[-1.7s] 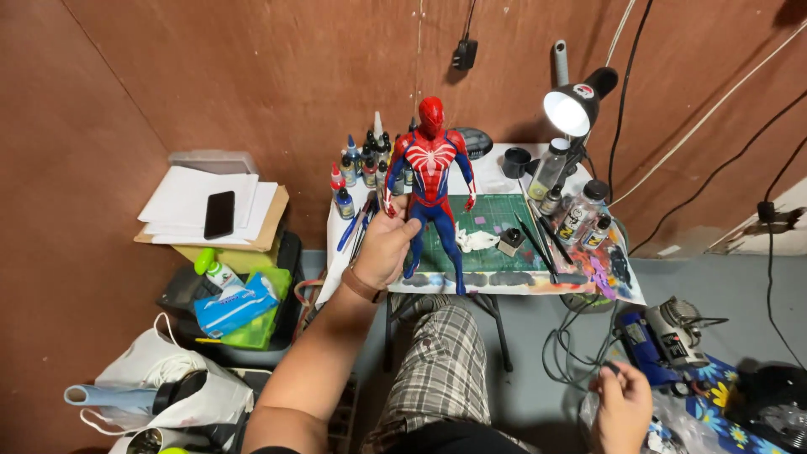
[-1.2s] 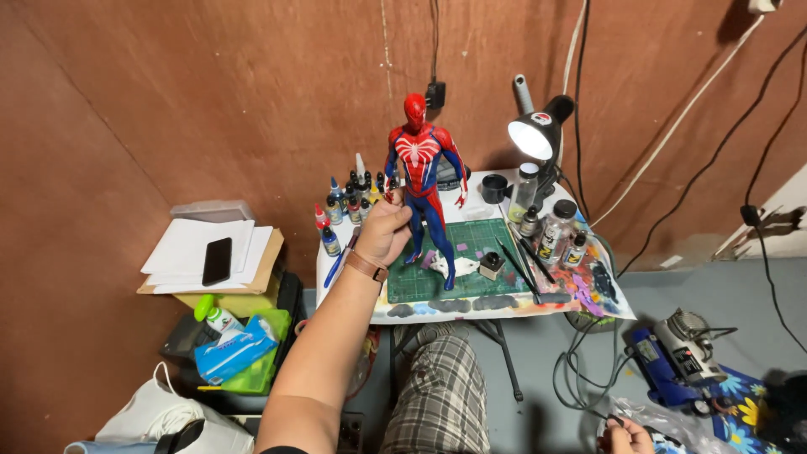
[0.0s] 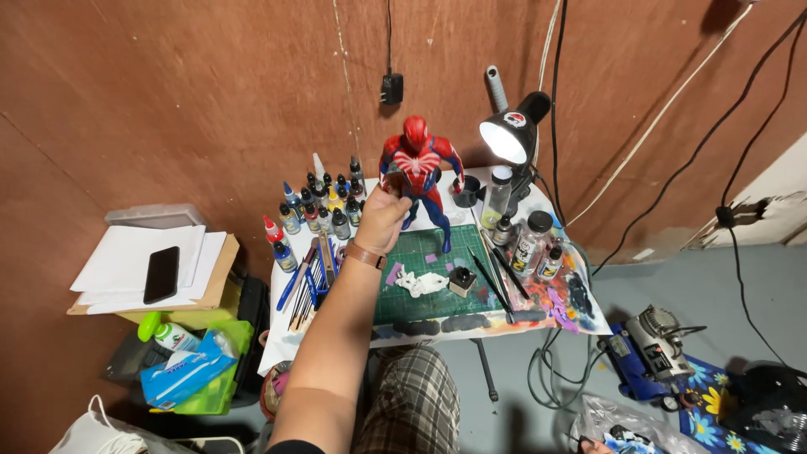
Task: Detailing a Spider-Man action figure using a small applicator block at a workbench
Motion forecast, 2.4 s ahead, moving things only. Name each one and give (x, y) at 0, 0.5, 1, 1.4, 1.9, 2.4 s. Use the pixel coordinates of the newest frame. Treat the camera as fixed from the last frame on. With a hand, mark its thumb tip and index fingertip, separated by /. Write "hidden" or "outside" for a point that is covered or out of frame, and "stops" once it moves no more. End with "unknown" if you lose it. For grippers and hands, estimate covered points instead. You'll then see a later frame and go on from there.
Spider-Man action figure: (420, 180) (427, 206) (408, 157) (404, 110) stops
left hand: (412, 198)/(404, 168) (420, 220)/(412, 187) (405, 182)/(402, 163) (401, 141)/(394, 117) stops

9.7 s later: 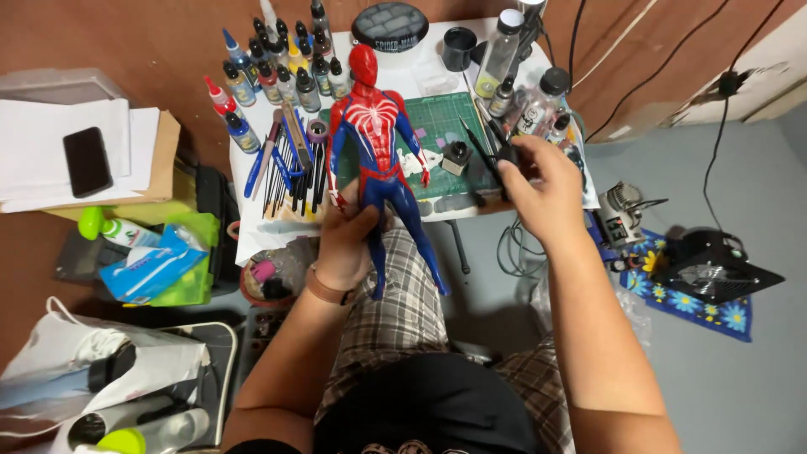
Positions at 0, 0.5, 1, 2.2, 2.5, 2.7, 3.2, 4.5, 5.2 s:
Spider-Man action figure: (378, 159) (387, 168) (398, 175) (447, 219) (466, 226) stops
black bottle cap with applicator brush: (507, 156) (466, 142) (473, 141) (528, 285) (538, 293) (530, 291) (517, 293) (497, 293) (495, 293)
left hand: (380, 206)/(375, 173) (382, 211)/(385, 183) (389, 219)/(388, 182) (435, 277)/(443, 228) (455, 284)/(455, 229) (455, 283)/(453, 228) (455, 281)/(449, 221) (462, 286)/(447, 223) (457, 290)/(441, 229)
right hand: (503, 164)/(515, 140) (461, 149)/(460, 129) (465, 153)/(465, 131) (517, 303)/(536, 267) (522, 305)/(547, 276) (513, 302)/(541, 275) (494, 298)/(526, 278) (471, 290)/(503, 275) (470, 290)/(502, 275)

